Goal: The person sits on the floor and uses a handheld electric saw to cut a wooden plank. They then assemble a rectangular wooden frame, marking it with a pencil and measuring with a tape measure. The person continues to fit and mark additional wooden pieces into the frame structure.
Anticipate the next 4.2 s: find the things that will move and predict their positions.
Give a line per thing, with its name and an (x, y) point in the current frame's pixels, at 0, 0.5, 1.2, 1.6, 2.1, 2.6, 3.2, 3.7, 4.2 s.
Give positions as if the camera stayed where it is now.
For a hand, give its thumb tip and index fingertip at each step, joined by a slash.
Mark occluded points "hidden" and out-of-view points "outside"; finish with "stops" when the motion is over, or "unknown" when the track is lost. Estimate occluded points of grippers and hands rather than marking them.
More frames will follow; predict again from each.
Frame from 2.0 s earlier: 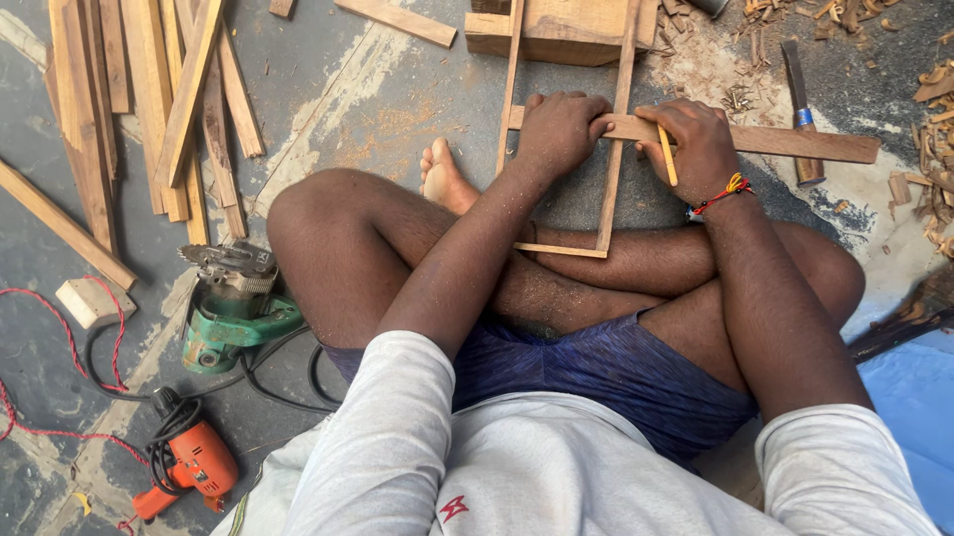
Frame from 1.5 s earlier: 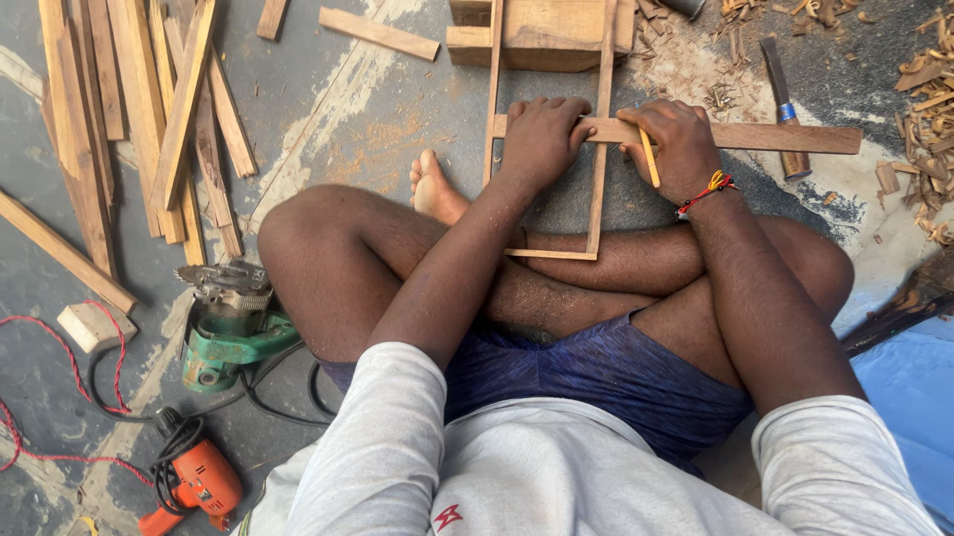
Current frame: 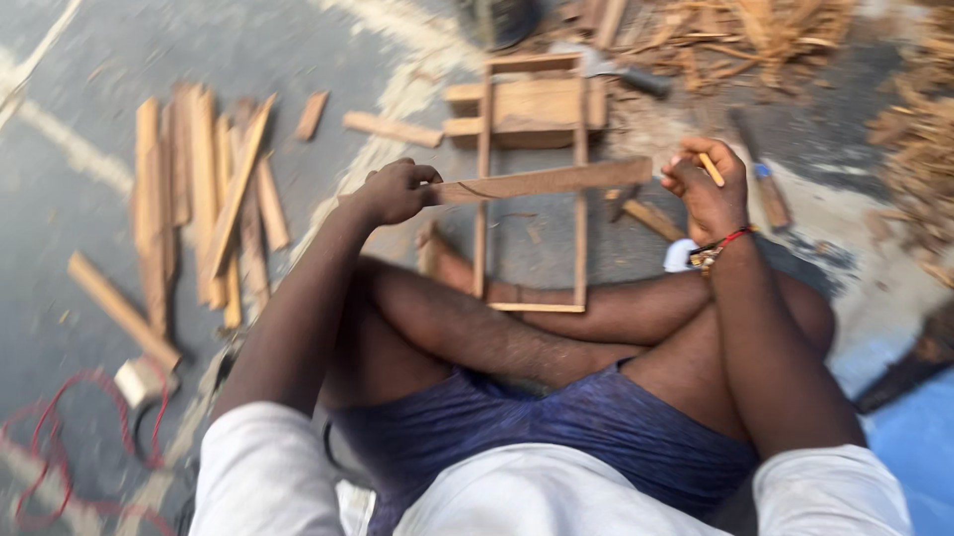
long flat wooden strip: (499, 186) (436, 204) stops
yellow pencil: (711, 170) (584, 212) (578, 207) stops
left hand: (435, 197)/(435, 185) (391, 213)/(374, 207) (398, 207)/(384, 199) (430, 204)/(420, 195) (464, 209)/(456, 187) (465, 213)/(459, 185) (459, 215)/(460, 183) (457, 215)/(458, 183) (468, 211)/(462, 186)
right hand: (673, 157)/(680, 141) (562, 196)/(560, 184) (554, 206)/(557, 180) stops

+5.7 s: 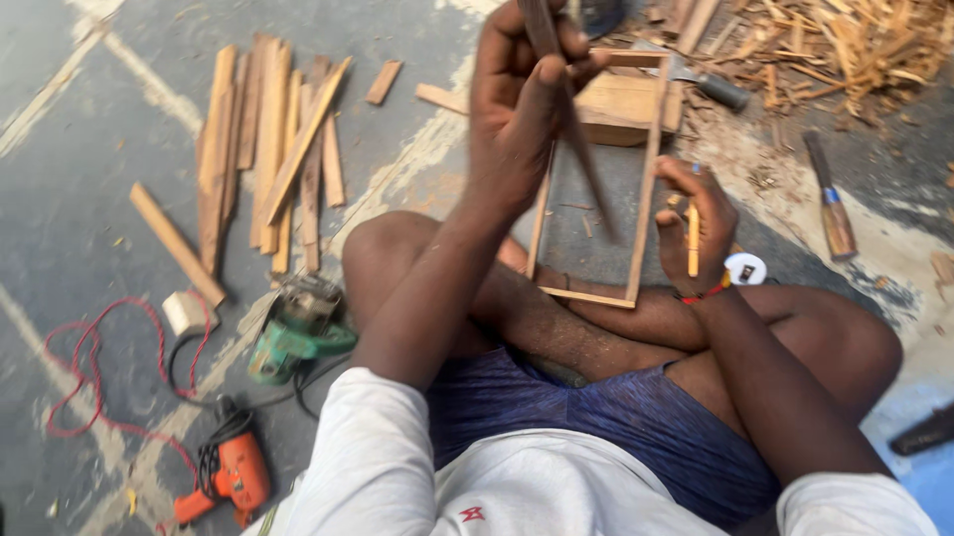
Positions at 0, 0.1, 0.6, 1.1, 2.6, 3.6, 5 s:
long flat wooden strip: (555, 74) (560, 88) (547, 132) (644, 175) (712, 196) (709, 198) (717, 205)
yellow pencil: (693, 240) (687, 238) (708, 228) (779, 207) (796, 211) (718, 218) (727, 224)
left hand: (555, 71)/(552, 26) (542, 63)/(548, 32) (532, 115)/(546, 107) (508, 144)/(500, 145) (558, 182)/(546, 177) (545, 181)/(560, 164) (617, 210)/(631, 185)
right hand: (658, 218)/(666, 170) (641, 214)/(663, 166) (660, 218)/(660, 187) (733, 211)/(736, 176) (775, 217)/(777, 197) (693, 212)/(699, 187) (699, 220)/(699, 193)

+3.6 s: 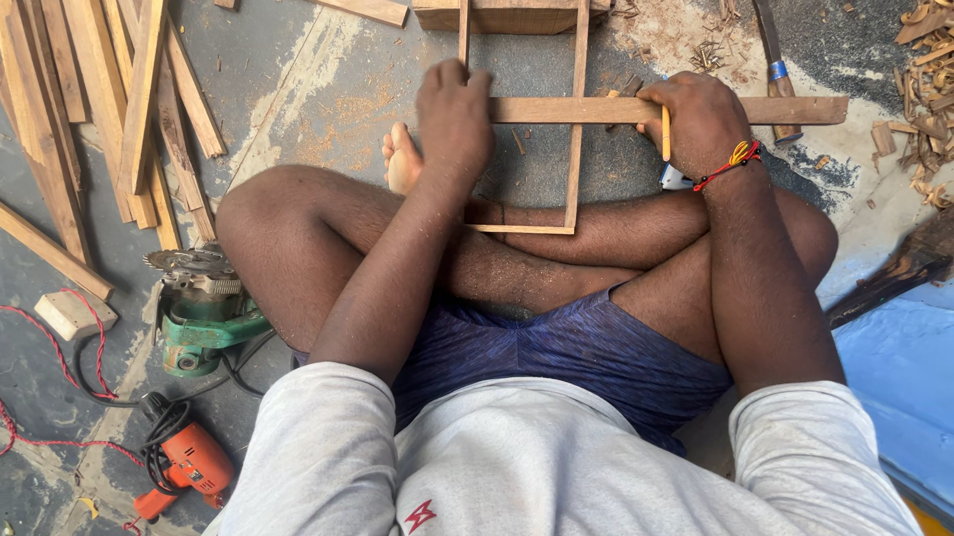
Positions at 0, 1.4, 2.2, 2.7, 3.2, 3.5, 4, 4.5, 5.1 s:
long flat wooden strip: (656, 110) (664, 118) (667, 127) (666, 122) (660, 121) (652, 120) stops
yellow pencil: (665, 132) (675, 141) (685, 138) (678, 118) (679, 119) (676, 117) (672, 118) (674, 117) (661, 111)
left hand: (468, 103)/(484, 79) (555, 133)/(568, 100) (553, 130)/(562, 117) (559, 116)/(555, 120) (560, 114)/(556, 120) (556, 111)/(549, 114) (560, 106)/(552, 117) stops
right hand: (639, 128)/(644, 97) (645, 137)/(645, 105) (650, 123)/(647, 115) (644, 99)/(652, 106) (649, 98)/(657, 111) (645, 94)/(653, 110) (648, 97)/(651, 107) (647, 98)/(649, 108) (640, 94)/(658, 62)

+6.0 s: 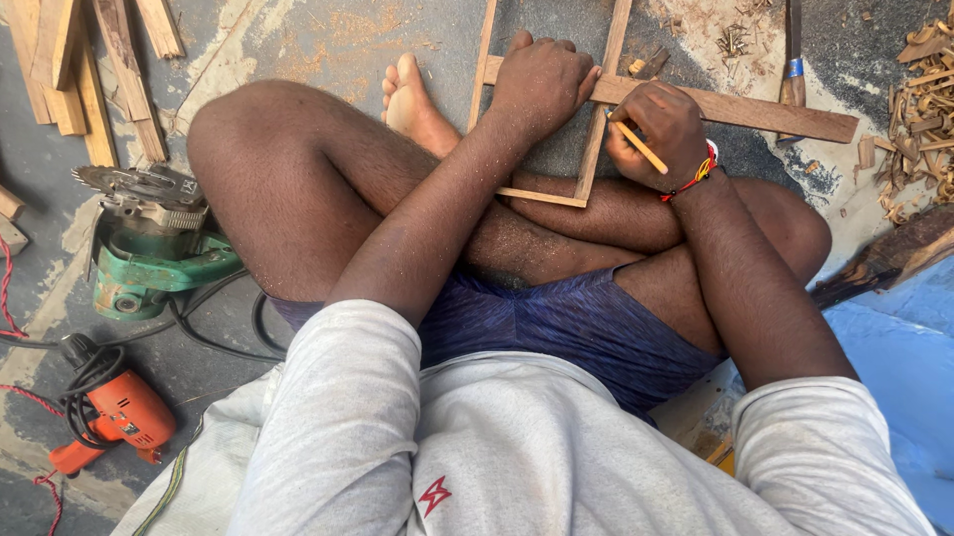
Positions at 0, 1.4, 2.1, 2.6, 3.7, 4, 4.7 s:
long flat wooden strip: (671, 98) (673, 99) (621, 121) (642, 112) (631, 125) stops
yellow pencil: (641, 147) (636, 140) (605, 161) (643, 116) (631, 144) (614, 139) (620, 141)
left hand: (595, 68)/(576, 79) (593, 71)/(573, 78) (566, 93)/(553, 97) (550, 77)/(534, 80) (553, 68)/(538, 79) stops
right hand: (621, 121)/(622, 118) (609, 124)/(623, 118) (583, 140)/(595, 141) (609, 76)/(614, 85) (598, 121)/(603, 118) (580, 121)/(586, 116) (584, 122)/(589, 117)

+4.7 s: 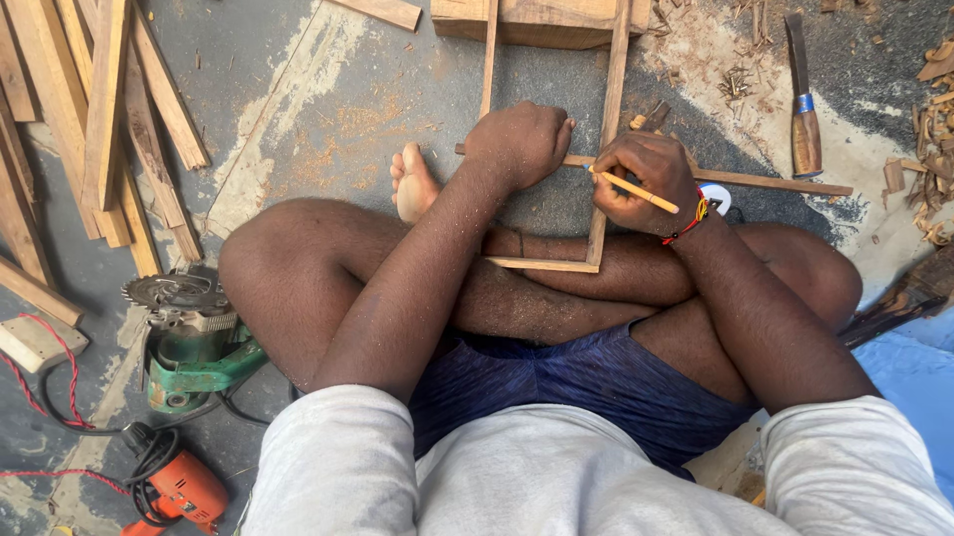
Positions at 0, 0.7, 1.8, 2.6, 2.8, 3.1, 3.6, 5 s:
long flat wooden strip: (653, 170) (657, 173) (659, 170) (660, 169) (657, 174) (648, 180) (641, 183) (631, 171)
yellow pencil: (637, 191) (638, 186) (643, 183) (640, 174) (647, 177) (637, 195) (641, 189) (622, 177)
left hand: (568, 122)/(551, 135) (572, 124)/(553, 138) (572, 124)/(554, 140) (573, 126)/(557, 138) (567, 134)/(547, 152) (564, 152)/(546, 155) (561, 194)/(541, 176) (553, 186)/(532, 167)

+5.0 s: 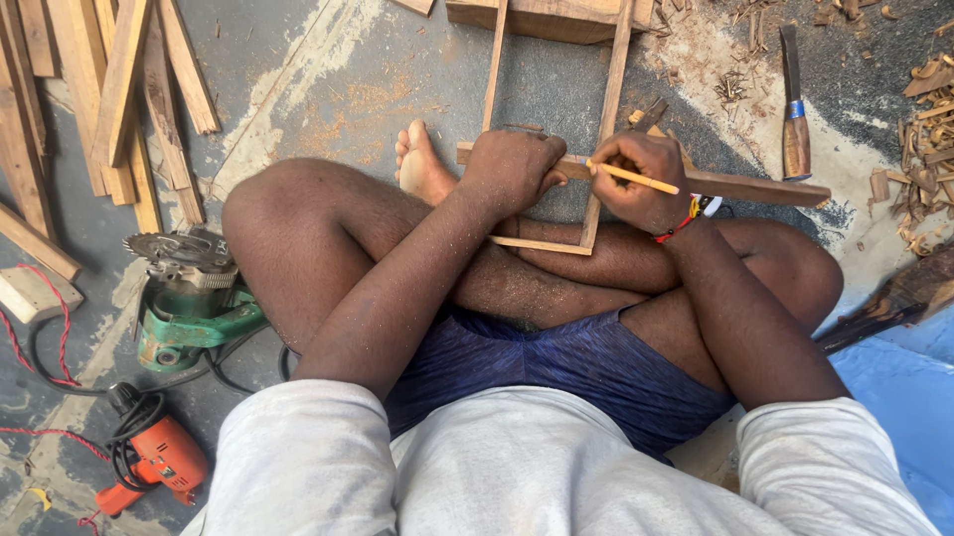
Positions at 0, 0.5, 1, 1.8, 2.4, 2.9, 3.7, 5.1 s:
long flat wooden strip: (644, 173) (648, 171) (645, 172) (645, 172) (645, 167) (645, 167) (655, 172) outside
yellow pencil: (635, 177) (629, 200) (630, 198) (628, 195) (628, 192) (627, 189) (659, 168) (651, 143)
rectangular wooden frame: (552, 98) (552, 98) (552, 98) (552, 98) (552, 98) (552, 98) (552, 98) (604, 37)
left hand: (566, 181)/(546, 161) (552, 183)/(548, 156) (539, 174)/(549, 153) (545, 176)/(548, 153) (546, 175)/(548, 149) (544, 173)/(545, 151) (550, 175)/(551, 155) (540, 121)/(533, 95)
right hand: (597, 164)/(602, 167) (598, 188)/(600, 181) (594, 185)/(597, 183) (594, 185)/(597, 181) (592, 182)/(598, 179) (597, 180)/(599, 176) (618, 139)/(613, 135) (627, 136)/(625, 146)

